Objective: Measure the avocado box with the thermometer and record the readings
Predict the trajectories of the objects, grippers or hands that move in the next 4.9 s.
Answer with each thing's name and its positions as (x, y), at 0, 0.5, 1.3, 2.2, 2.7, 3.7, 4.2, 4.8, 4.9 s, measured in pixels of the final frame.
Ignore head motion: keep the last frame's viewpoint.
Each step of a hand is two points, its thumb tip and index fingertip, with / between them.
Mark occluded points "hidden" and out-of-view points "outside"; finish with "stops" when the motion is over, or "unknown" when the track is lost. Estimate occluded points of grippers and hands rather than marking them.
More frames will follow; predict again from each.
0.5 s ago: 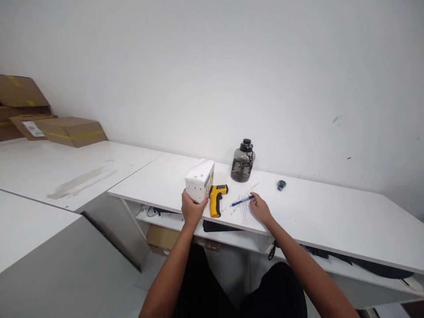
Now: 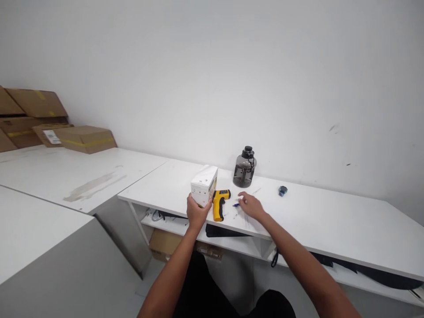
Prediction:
white avocado Super Meal box: (204, 185) (203, 186) (233, 239) (240, 253) (237, 254) (212, 217) (202, 192) stops
yellow infrared thermometer: (219, 201) (221, 199) (270, 263) (276, 295) (274, 297) (276, 271) (273, 255) (267, 257) (267, 257)
left hand: (209, 199)/(192, 191) (209, 199)/(191, 191) (220, 245)/(212, 219) (230, 281)/(212, 235) (226, 285)/(210, 238) (215, 236)/(192, 218) (210, 210)/(189, 200) stops
right hand: (238, 199)/(237, 195) (216, 199)/(220, 202) (274, 298)/(276, 286) outside/(284, 309) outside/(282, 310) (269, 299)/(265, 264) (280, 261)/(269, 247) (271, 259)/(262, 250) (270, 260)/(261, 252)

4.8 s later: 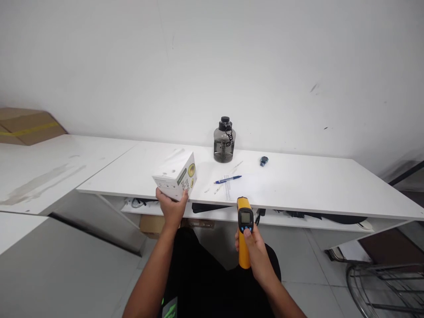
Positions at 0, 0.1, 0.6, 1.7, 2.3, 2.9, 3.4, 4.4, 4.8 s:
yellow infrared thermometer: (245, 225) (245, 226) (229, 203) (197, 185) stops
blue pen: (228, 179) (228, 179) (228, 179) (226, 178) (245, 181) (240, 180) stops
left hand: (187, 191)/(160, 184) (187, 192)/(160, 185) (184, 182)/(160, 176) (184, 185)/(161, 179) stops
right hand: (246, 228)/(239, 221) (244, 230)/(238, 222) (222, 205)/(241, 187) (232, 179)/(233, 178) (233, 175)/(231, 183) (230, 180)/(235, 188) stops

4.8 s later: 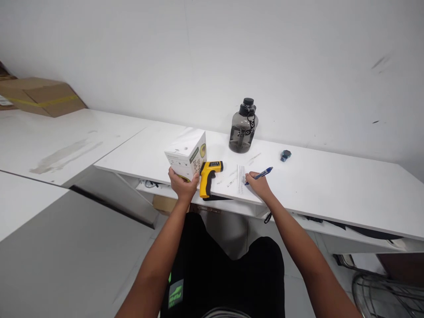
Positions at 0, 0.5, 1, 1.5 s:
blue pen: (260, 175) (263, 175) (260, 176) (248, 176)
right hand: (247, 174)/(249, 183) (249, 169)/(248, 179) (249, 168)/(244, 177) (249, 171)/(249, 161)

